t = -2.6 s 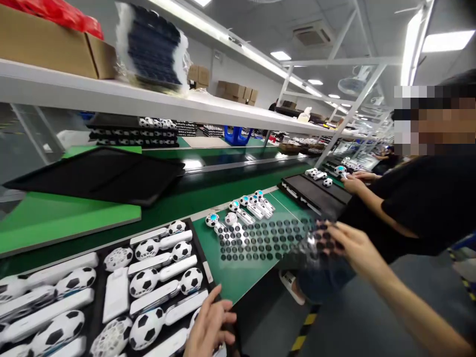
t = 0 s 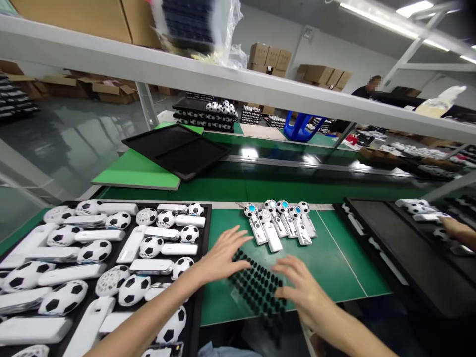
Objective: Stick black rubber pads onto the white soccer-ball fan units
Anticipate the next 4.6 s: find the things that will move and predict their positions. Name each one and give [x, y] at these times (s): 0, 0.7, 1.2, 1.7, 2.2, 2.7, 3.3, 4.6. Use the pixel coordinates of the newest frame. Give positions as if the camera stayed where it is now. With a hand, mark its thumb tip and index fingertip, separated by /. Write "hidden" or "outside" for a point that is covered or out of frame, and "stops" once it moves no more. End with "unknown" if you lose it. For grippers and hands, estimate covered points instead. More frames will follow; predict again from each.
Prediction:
clear sheet of black rubber pads: [258, 288] [248, 279] [236, 275] [231, 272] stops
white soccer-ball fan: [164, 267] [164, 267] [164, 267] [164, 267] [164, 267] [178, 247] [210, 274] [206, 271]
left hand: [246, 265]/[251, 238] [229, 252]/[227, 252] [230, 302]/[229, 263] [237, 303]/[230, 264] [156, 277]/[165, 261] [173, 263]/[172, 261] [214, 296]/[214, 273] [208, 279]/[211, 263]
right hand: [291, 291]/[275, 301] [254, 234]/[252, 237] [234, 233]/[235, 234] [228, 234]/[230, 234] [234, 227]/[236, 233] [232, 247]/[234, 247] [216, 278]/[212, 285] [225, 284]/[200, 278]

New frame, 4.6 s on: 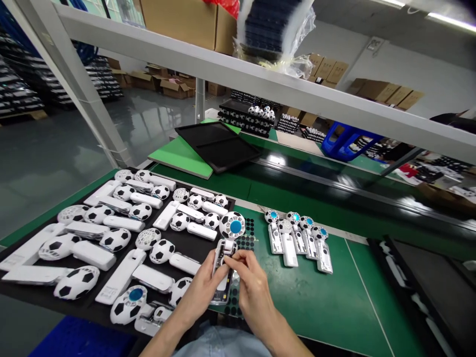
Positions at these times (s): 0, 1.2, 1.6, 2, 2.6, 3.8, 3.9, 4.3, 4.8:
white soccer-ball fan: [226, 253] [356, 282] [354, 282] [354, 282] hidden hidden hidden hidden hidden
white soccer-ball fan: [193, 227] [193, 229] [193, 231] [208, 245] [227, 256] [225, 255] [226, 253] [263, 253] hidden
left hand: [226, 262]/[228, 250] [207, 227]/[197, 226] [196, 229]/[185, 221] [206, 244]/[212, 239] [232, 269]/[227, 244] [225, 257]/[223, 240] [224, 256]/[222, 240] [258, 255]/[255, 248] [193, 216]/[199, 213]
right hand: [241, 271]/[221, 257] [328, 275]/[322, 268] [253, 265]/[250, 260] [253, 260]/[256, 264] [234, 261]/[229, 267] [241, 270]/[223, 256] [240, 272]/[224, 254] [260, 283]/[257, 271] unknown

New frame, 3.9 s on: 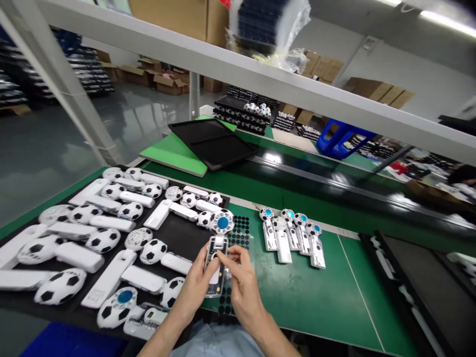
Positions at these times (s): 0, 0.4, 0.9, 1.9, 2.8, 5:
white soccer-ball fan: [219, 252] [260, 251] hidden hidden hidden hidden
white soccer-ball fan: [192, 215] [192, 215] [196, 215] [221, 246] [225, 250] [364, 266]
white soccer-ball fan: [166, 258] [166, 258] [166, 258] [166, 258] [166, 258] [181, 247]
left hand: [217, 255]/[215, 240] [251, 253]/[249, 246] [186, 216]/[193, 212] [225, 257]/[220, 247] [227, 270]/[226, 250] [193, 243]/[187, 241]
right hand: [232, 271]/[216, 254] [254, 281]/[251, 269] unknown

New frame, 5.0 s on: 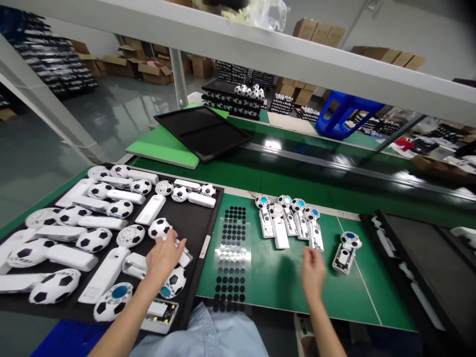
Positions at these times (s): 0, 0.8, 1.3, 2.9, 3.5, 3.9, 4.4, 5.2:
white soccer-ball fan: [170, 243] [195, 238] [206, 246] [243, 249] [357, 256] [357, 256] hidden hidden
white soccer-ball fan: [193, 197] [193, 197] [193, 197] [193, 197] [191, 200] [190, 236] [201, 253] [211, 252]
left hand: [184, 237]/[179, 236] [202, 242]/[196, 228] [210, 259]/[208, 233] [236, 253]/[233, 243] [194, 194]/[195, 196] [191, 228]/[198, 229] [207, 259]/[207, 248] [208, 271]/[207, 234]
right hand: [302, 248]/[299, 247] [233, 240]/[233, 242] [213, 250]/[208, 257] [246, 270]/[250, 254] unknown

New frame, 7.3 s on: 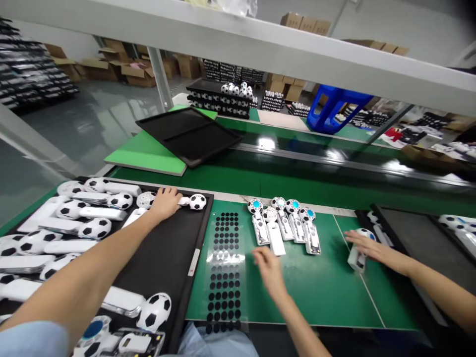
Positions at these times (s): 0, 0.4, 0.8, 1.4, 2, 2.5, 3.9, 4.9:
white soccer-ball fan: [186, 201] [183, 244] [189, 269] [199, 271] [198, 269] [199, 263] [350, 243] hidden
white soccer-ball fan: [139, 209] [139, 209] [139, 209] [139, 209] [139, 209] [139, 209] [163, 229] [200, 263]
left hand: [189, 200]/[185, 198] [188, 240]/[191, 244] [197, 280]/[197, 262] [197, 293]/[201, 252] [201, 286]/[201, 250] [201, 265]/[201, 253] [156, 238]/[168, 229] [199, 285]/[202, 256]

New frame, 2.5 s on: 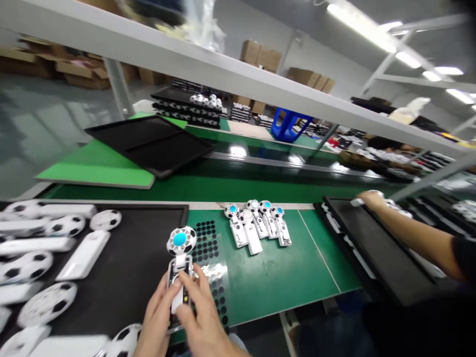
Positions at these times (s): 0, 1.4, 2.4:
white soccer-ball fan: [180, 275] [311, 231] hidden
white soccer-ball fan: [89, 245] [133, 248] [179, 276]
left hand: [182, 277]/[181, 267] [126, 259]/[141, 246] [183, 295]/[183, 267]
right hand: [183, 306]/[184, 274] [209, 265]/[206, 264] [187, 282]/[180, 293]

